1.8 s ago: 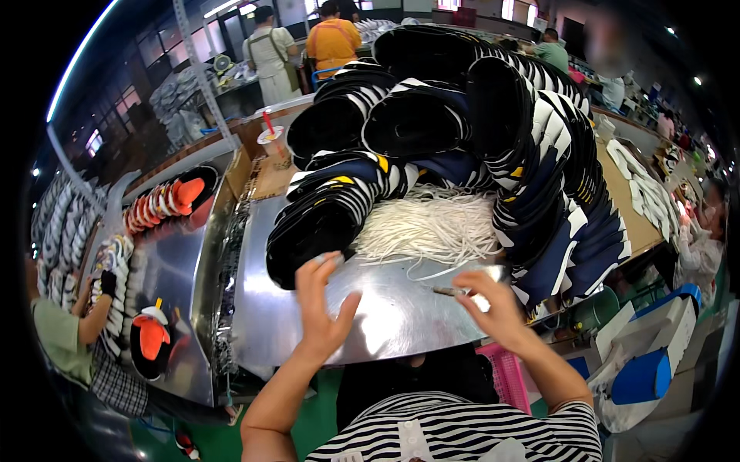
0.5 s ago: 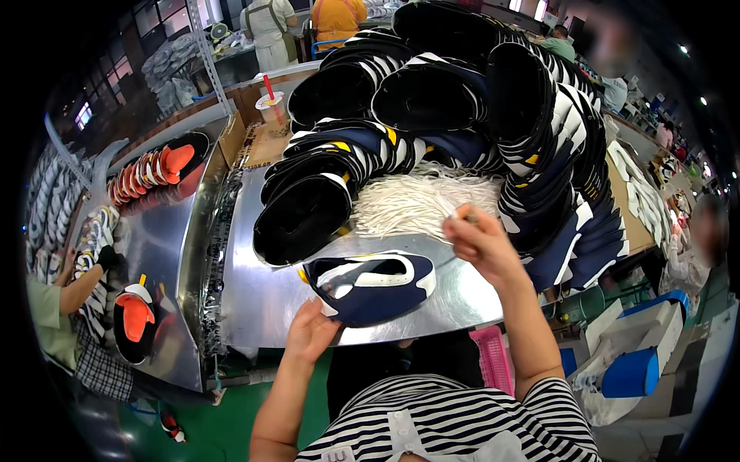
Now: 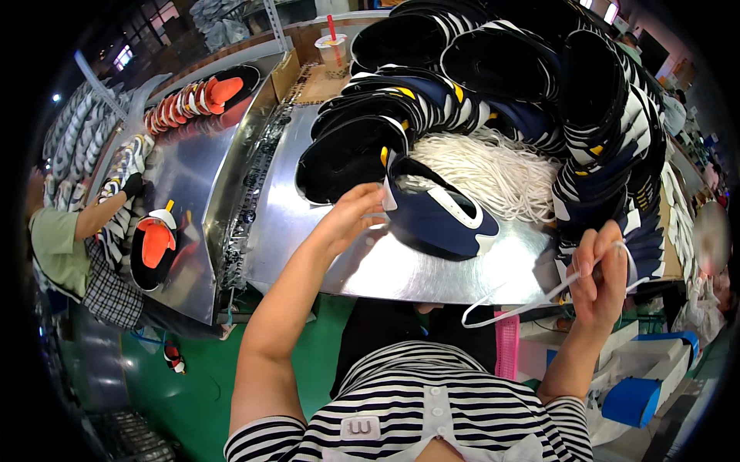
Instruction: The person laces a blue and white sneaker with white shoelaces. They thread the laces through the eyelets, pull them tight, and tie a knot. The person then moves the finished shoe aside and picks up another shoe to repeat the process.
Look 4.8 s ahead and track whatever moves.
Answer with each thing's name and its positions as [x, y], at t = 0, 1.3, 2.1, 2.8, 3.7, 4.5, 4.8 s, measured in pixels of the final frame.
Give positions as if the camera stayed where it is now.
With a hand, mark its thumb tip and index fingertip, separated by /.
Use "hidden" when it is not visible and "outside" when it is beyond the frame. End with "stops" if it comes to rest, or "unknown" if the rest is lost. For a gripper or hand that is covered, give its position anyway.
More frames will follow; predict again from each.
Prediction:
blue and white sneaker upper: [439, 215] [452, 220] [452, 220] [452, 220] [452, 220] [449, 230] [449, 240]
white shoelace: [538, 300] [479, 309] [481, 308] [464, 317] [496, 260] [478, 278] [471, 260]
metal lacing hook tool: hidden [518, 290] [518, 292] [495, 304] [518, 226] [495, 254] [491, 268]
left hand: [382, 189]/[385, 189] [407, 293]/[408, 286] [373, 206]/[386, 217] [390, 297]/[389, 287] [377, 340]/[378, 320] [460, 229]/[465, 247] [466, 249]/[473, 257]
right hand: [617, 245]/[601, 252] [508, 288]/[503, 296] [510, 290]/[506, 297] [484, 306]/[481, 313] [504, 217]/[499, 218] [479, 245]/[474, 249] [473, 262]/[470, 269]

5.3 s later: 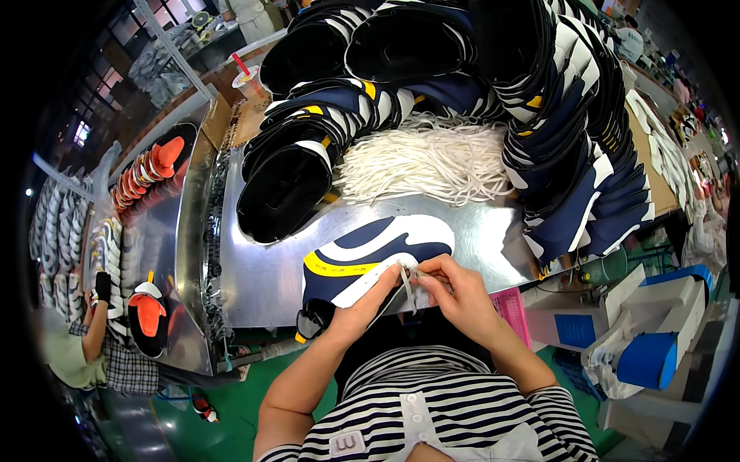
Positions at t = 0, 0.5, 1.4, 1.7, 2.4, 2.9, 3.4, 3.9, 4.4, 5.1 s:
blue and white sneaker upper: [370, 263] [361, 264] [375, 234] [347, 207] [378, 244] [389, 249] [386, 249] [382, 248] [373, 251] [381, 257]
white shoelace: [408, 289] [395, 289] [407, 251] [418, 275] [413, 260] [415, 261] [406, 253] [415, 296] [400, 299] [403, 299]
metal lacing hook tool: [421, 275] [424, 275] [428, 274] [492, 356] [422, 228] [427, 275] [446, 257] [465, 238] [458, 243] [452, 253]
left hand: [395, 271]/[400, 265] [386, 275]/[390, 260] [382, 272]/[379, 259] [349, 253]/[343, 239] [405, 268]/[397, 264] [406, 257]/[395, 261] [400, 275]/[407, 260] [391, 283]/[395, 270] [396, 270]/[394, 272] [388, 268]/[385, 266]
right hand: [421, 280]/[422, 269] [401, 272]/[404, 254] [408, 282]/[413, 287] [476, 361]/[482, 357] [400, 231]/[403, 222] [426, 277]/[427, 274] [407, 274]/[416, 266] [440, 249]/[453, 232] [428, 254]/[443, 233] [425, 260]/[438, 244]

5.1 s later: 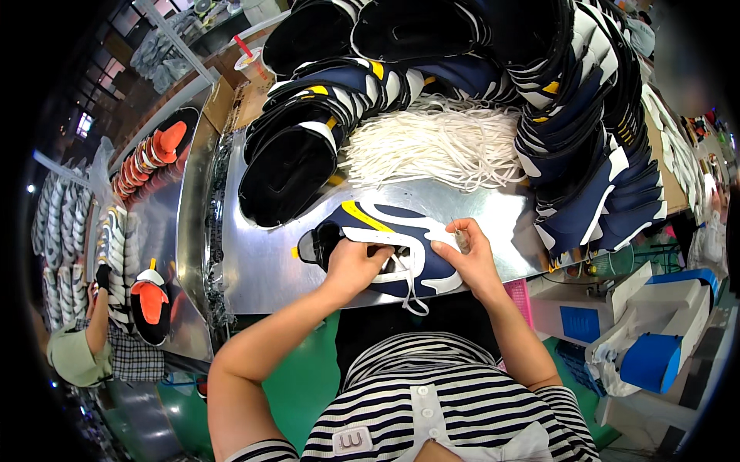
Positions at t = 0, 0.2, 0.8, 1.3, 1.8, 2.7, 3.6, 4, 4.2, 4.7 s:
blue and white sneaker upper: [387, 243] [388, 242] [415, 248] [397, 235] [396, 231] [425, 232] [387, 239] [392, 242] [395, 242] [390, 248]
white shoelace: [409, 286] [412, 285] [290, 243] [370, 231] [406, 230] [445, 256] [427, 272] [430, 279] [434, 276] [435, 275]
metal lacing hook tool: [461, 240] [461, 238] [487, 234] [467, 223] [450, 222] [507, 221] [431, 240] [433, 248] [441, 248] [422, 248]
left hand: [394, 255]/[391, 252] [398, 258]/[395, 256] [199, 228]/[201, 226] [334, 227]/[332, 222] [382, 225]/[379, 227] [421, 240]/[420, 234] [412, 240]/[410, 244] [414, 252]/[410, 246] [416, 252]/[412, 245] [417, 264]/[418, 255]
right hand: [433, 247]/[447, 231] [433, 245]/[447, 231] [461, 245]/[467, 229] [448, 233]/[463, 218] [434, 228]/[440, 216] [480, 221]/[472, 217] [421, 248]/[431, 219] [422, 255]/[434, 234] [431, 252]/[439, 238] [428, 254]/[435, 252]

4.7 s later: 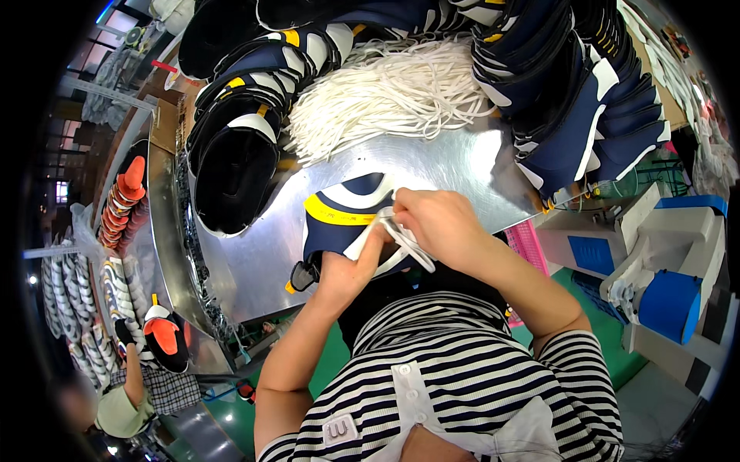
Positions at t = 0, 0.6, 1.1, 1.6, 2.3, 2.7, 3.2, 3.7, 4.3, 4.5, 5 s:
blue and white sneaker upper: [353, 225] [357, 212] [358, 222] [359, 214] [355, 220] [356, 228] [352, 244] [358, 242] [355, 229] [365, 226] [364, 217]
white shoelace: [408, 244] [397, 231] [310, 228] [382, 222] [376, 225] [368, 247] [382, 253] [386, 252] [372, 238] [389, 234] [385, 215]
metal lacing hook tool: [387, 216] [385, 184] hidden hidden hidden [376, 238] [386, 218] [398, 236] [378, 221] [415, 218] [414, 234]
left hand: [386, 235]/[386, 224] [376, 214]/[371, 203] [206, 297]/[187, 261] [369, 240]/[355, 230] [375, 252]/[362, 242] [377, 266]/[368, 264] [375, 256]/[342, 226] [361, 240]/[339, 224] [355, 242]/[334, 217] [352, 224]/[335, 206] [377, 256]/[360, 231]
right hand: [395, 222]/[403, 217] [393, 191]/[392, 177] [395, 176]/[399, 162] [407, 236]/[406, 220] [396, 243]/[400, 231] [382, 248]/[376, 235] [368, 227]/[365, 217] [389, 240]/[391, 227] [382, 236]/[381, 210] [408, 228]/[413, 212] [405, 244]/[414, 233]

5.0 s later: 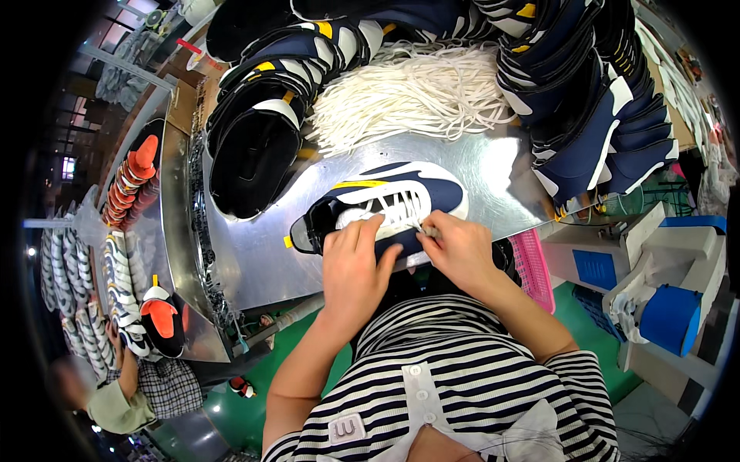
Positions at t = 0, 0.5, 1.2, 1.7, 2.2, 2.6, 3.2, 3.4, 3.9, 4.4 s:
blue and white sneaker upper: [382, 211] [382, 189] [372, 206] [368, 206] [375, 206] [374, 219] [355, 212] [357, 221] [373, 229] [365, 227]
white shoelace: [401, 211] [403, 200] [400, 205] [402, 202] [401, 204] [397, 228] [363, 236] [389, 241] [397, 244] [394, 248]
metal lacing hook tool: [429, 231] [445, 225] [436, 196] [431, 190] [418, 230] [481, 218] hidden hidden hidden [403, 231]
left hand: [392, 250]/[377, 224] [394, 234]/[388, 224] [390, 233]/[387, 214] [401, 229]/[385, 219] [402, 233]/[389, 225] [394, 253]/[387, 249] [378, 252]/[377, 249] [379, 252]/[380, 248] [391, 263]/[388, 261] [391, 263]/[390, 260]
right hand: [419, 241]/[429, 231] [420, 227]/[421, 223] [414, 203]/[413, 193] [415, 193]/[423, 177] [423, 233]/[428, 228] [458, 226]/[463, 208] [390, 239]/[380, 226] [396, 237]/[395, 226] [429, 188]/[408, 169] [396, 236]/[390, 222]

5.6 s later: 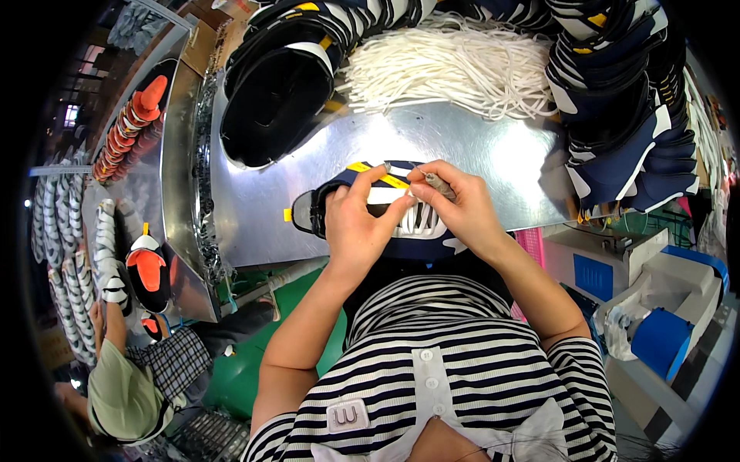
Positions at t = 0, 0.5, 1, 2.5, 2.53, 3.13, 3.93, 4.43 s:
blue and white sneaker upper: [387, 208] [390, 207] [388, 197] [401, 189] [401, 189] [400, 186] [401, 189] [390, 199]
white shoelace: [416, 217] [415, 221] [410, 206] [418, 192] [418, 192] [419, 187] [424, 193] [419, 194]
metal lacing hook tool: [437, 185] [426, 202] [446, 176] [435, 221] [436, 222] [428, 221] [458, 193] [454, 158]
left hand: [404, 203]/[378, 175] [401, 207]/[382, 176] [388, 199]/[370, 163] [398, 227]/[391, 212] [397, 225]/[391, 211] [404, 216]/[388, 202] [410, 227]/[408, 210] [368, 254]/[355, 231]
right hand: [416, 189]/[417, 175] [430, 209]/[441, 203] [443, 190]/[447, 176] [422, 228]/[426, 223] [419, 226]/[424, 222] [426, 227]/[433, 217] [455, 199]/[455, 193] [446, 168]/[449, 158]

